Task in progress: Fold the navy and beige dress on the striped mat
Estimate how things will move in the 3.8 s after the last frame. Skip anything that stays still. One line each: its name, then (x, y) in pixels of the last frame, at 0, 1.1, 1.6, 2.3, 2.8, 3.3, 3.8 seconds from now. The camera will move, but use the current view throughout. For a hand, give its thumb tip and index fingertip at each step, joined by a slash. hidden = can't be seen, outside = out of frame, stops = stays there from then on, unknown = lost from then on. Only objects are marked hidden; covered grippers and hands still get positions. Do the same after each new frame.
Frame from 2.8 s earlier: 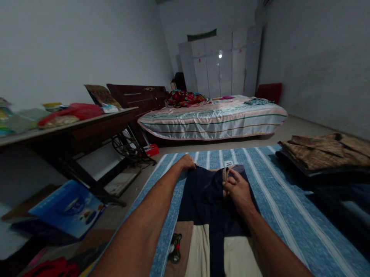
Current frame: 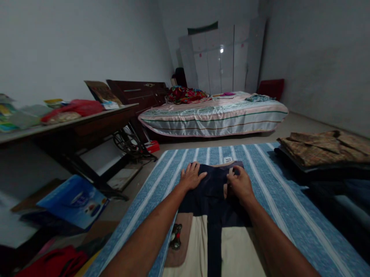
navy and beige dress: (214, 231) outside outside outside stops
left hand: (205, 172)/(199, 164) (233, 251)/(223, 217) outside unknown
right hand: (226, 174)/(231, 166) (231, 182)/(236, 165) unknown

